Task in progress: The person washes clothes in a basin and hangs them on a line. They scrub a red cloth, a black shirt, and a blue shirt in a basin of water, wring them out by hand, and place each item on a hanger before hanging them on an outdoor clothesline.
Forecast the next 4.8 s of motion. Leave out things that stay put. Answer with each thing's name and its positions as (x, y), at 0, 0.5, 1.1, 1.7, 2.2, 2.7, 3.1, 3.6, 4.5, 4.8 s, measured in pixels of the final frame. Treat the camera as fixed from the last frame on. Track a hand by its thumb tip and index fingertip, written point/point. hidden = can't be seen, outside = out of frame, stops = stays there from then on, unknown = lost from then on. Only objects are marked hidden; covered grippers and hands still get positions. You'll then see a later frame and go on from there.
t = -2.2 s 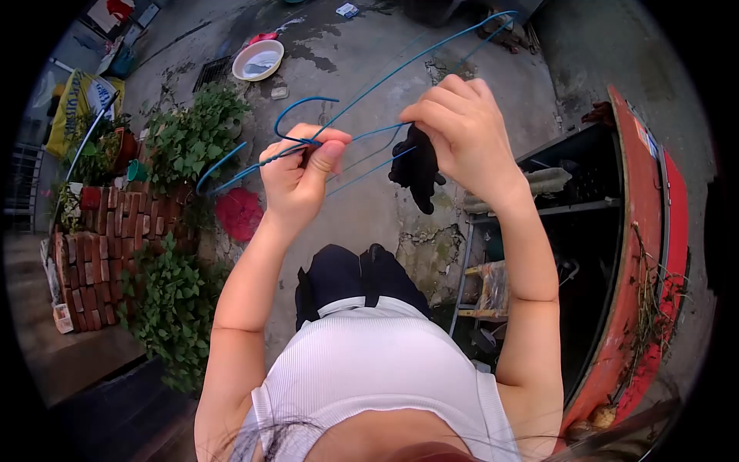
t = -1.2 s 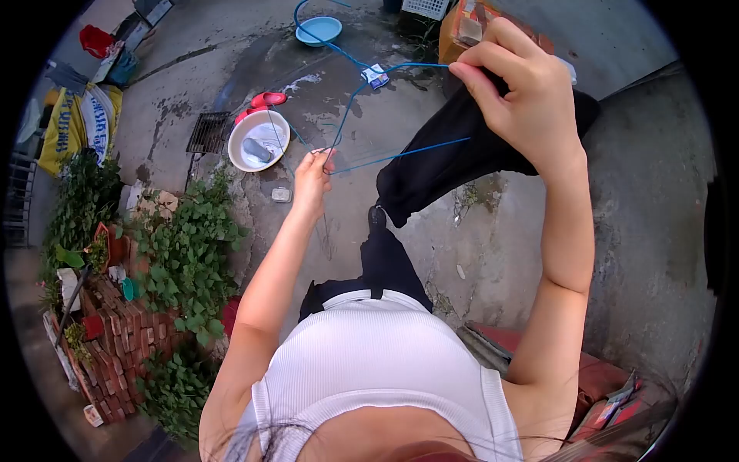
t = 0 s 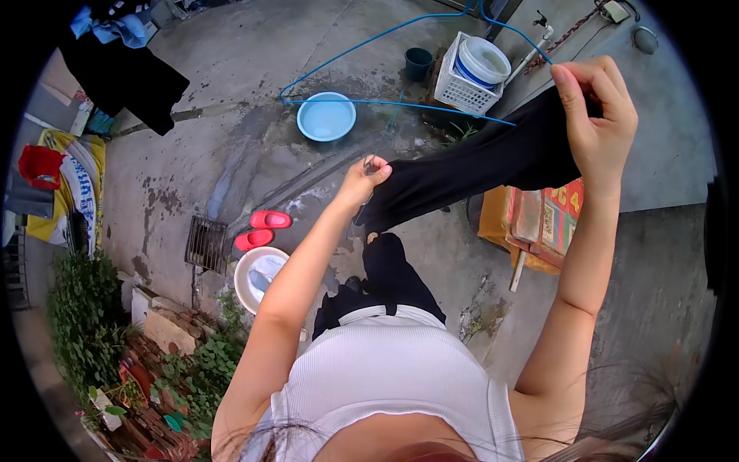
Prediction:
black T-shirt: (485, 162) (427, 61) (396, 1) outside outside outside outside (157, 14) (57, 79) hidden
blue wire hanger: (445, 67) outside outside outside outside outside outside outside hidden hidden
teal wire hanger: (365, 196) outside outside outside outside outside outside outside hidden hidden
left hand: (388, 168)/(386, 169) (338, 12)/(336, 12) outside outside outside outside outside outside unknown
right hand: (555, 71)/(561, 74) outside outside outside outside outside outside outside unknown

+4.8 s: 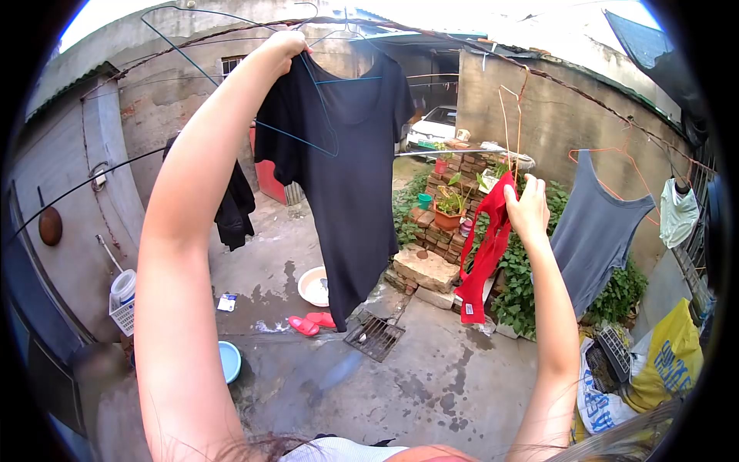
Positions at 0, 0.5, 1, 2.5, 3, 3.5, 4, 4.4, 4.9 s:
black T-shirt: (344, 173) (347, 194) (329, 206) stops
blue wire hanger: (344, 60) (355, 115) (330, 116) stops
teal wire hanger: (254, 81) (284, 139) (220, 130) (461, 149) (435, 253) (236, 356) (193, 352) (147, 276) (176, 191)
red garment: (488, 237) (490, 247) (489, 242) (502, 221) (473, 222) stops
orange wire hanger: (512, 127) (511, 141) (515, 140) (534, 157) (516, 162) (516, 162) hidden hidden hidden
left hand: (308, 45)/(313, 50) (332, 105)/(332, 109) (288, 73)/(302, 83) (507, 162)/(504, 165) (479, 320)/(478, 327) (251, 378)/(253, 377) (177, 369)/(183, 375) (148, 281)/(150, 280) (187, 188)/(184, 175)
right hand: (514, 183)/(529, 173) (510, 193)/(523, 191) (508, 190)/(514, 196) (581, 193)/(578, 211) (558, 242)/(566, 230) (265, 357)/(259, 353) (188, 321)/(186, 313) (181, 202)/(183, 188) (185, 163)/(191, 137)

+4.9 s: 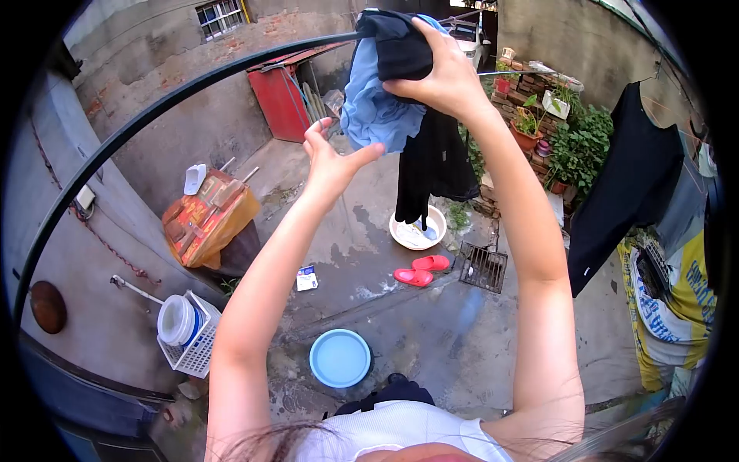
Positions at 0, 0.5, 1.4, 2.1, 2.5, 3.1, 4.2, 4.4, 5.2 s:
teal wire hanger: (327, 156) (335, 170) (152, 252) (141, 294) (142, 317) (222, 342) (313, 365) (320, 368) (320, 365)
light blue shirt: (379, 104) (378, 99) (273, 155) (211, 298) (199, 329) (285, 346) (344, 365) (352, 367) (342, 362)
bunched black garment: (401, 49) (439, 39) (397, 39) (396, 129) (427, 192) hidden hidden hidden hidden
left hand: (388, 144)/(330, 119) (332, 143)/(329, 128) (158, 195)/(167, 184) (135, 265)/(144, 259) (154, 294)/(158, 287) (253, 345)/(251, 343) (302, 362)/(313, 364) (309, 366)/(314, 371) (328, 370)/(319, 368)
right hand: (400, 85)/(422, 26) (443, 33)/(439, 15) (435, 21)/(433, 1) (438, 49)/(441, 24) (460, 123)/(488, 84) (325, 372)/(326, 337) (344, 374)/(339, 362) (349, 373)/(344, 365) (346, 363)/(347, 352)

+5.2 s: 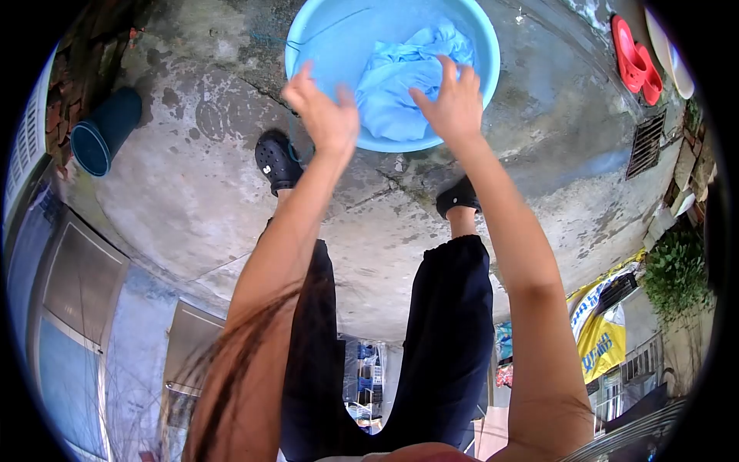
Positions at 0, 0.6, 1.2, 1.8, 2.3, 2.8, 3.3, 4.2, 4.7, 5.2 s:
light blue shirt: (406, 83) (398, 85) (404, 126) (400, 87) (393, 95) (406, 122) (396, 95) (377, 109) (404, 100) (386, 91)
left hand: (345, 90)/(312, 69) (357, 78)/(385, 75) (390, 97)/(413, 102) (402, 113)/(390, 80) (373, 84)/(373, 63) (373, 63)/(368, 55) (368, 90)/(363, 67) (361, 76)/(377, 71) (381, 128)/(374, 102) (350, 64)/(373, 73)
right hand: (416, 91)/(440, 59) (405, 112)/(411, 99) (395, 106)/(406, 103) (402, 93)/(415, 62) (412, 96)/(411, 92) (437, 163)/(425, 137) (402, 111)/(413, 74) (373, 72)/(385, 67) (405, 122)/(410, 92) (392, 99)/(412, 89)

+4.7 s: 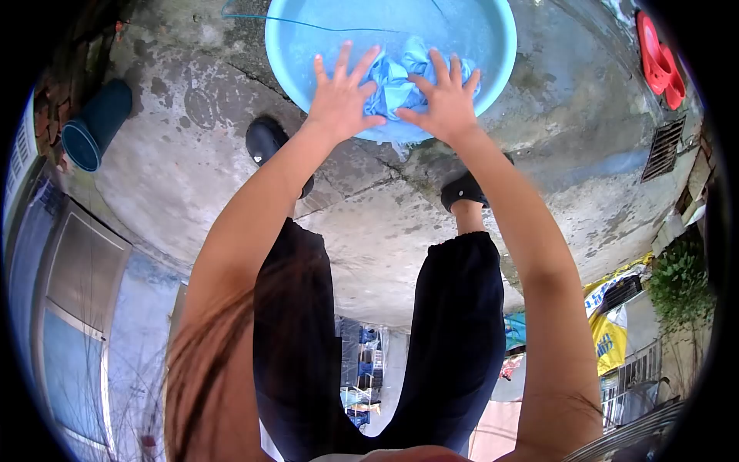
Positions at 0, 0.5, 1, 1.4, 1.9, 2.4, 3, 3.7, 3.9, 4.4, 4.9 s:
light blue shirt: (404, 83) (383, 73) (374, 88) (399, 81) (387, 55) (375, 118) (407, 378) (385, 92) (386, 74) (389, 51) (411, 228)
left hand: (377, 115)/(369, 85) (341, 43)/(369, 53) (364, 42)/(408, 49) (390, 83)/(367, 66) (349, 72)/(338, 61) (366, 188)/(395, 183) (362, 378)/(340, 386) (408, 205)/(397, 140) (391, 123)/(386, 77) (384, 89)/(376, 67) (362, 145)/(407, 164)
right hand: (405, 108)/(412, 74) (389, 82)/(413, 71) (356, 117)/(375, 111) (440, 61)/(443, 64) (417, 83)/(408, 56) (388, 147)/(392, 104) (430, 434)/(403, 460) (430, 149)/(426, 130) (412, 100)/(403, 61) (407, 80)/(411, 54) (461, 311)/(465, 294)

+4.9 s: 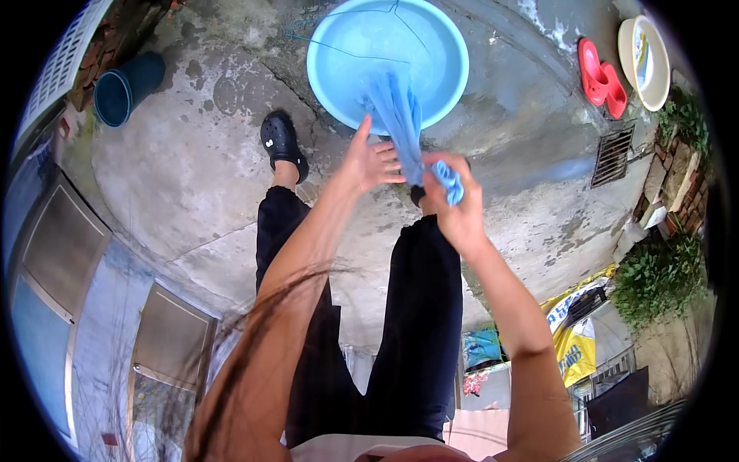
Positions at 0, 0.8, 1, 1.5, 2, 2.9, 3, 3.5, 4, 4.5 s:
light blue shirt: (404, 127) (432, 211) (444, 203) (419, 146) (434, 176) (416, 209) (411, 215) (419, 238) (393, 106) (386, 84)
left hand: (369, 119)/(392, 140) (402, 108)/(423, 120) (380, 111)/(394, 118) (323, 112)/(328, 112) (327, 96)/(341, 91) (352, 239)/(361, 183) (352, 248)/(354, 202) (416, 348)/(415, 323) (398, 161)/(396, 112) (382, 108)/(381, 78)
right hand: (430, 178)/(431, 161) (458, 344)/(475, 328) (493, 330)/(517, 286) (534, 257)/(536, 231) (470, 332)/(522, 297) (486, 290)/(489, 277) (478, 303)/(492, 294) (433, 380)/(460, 315) (419, 138)/(408, 106) (395, 101)/(394, 80)

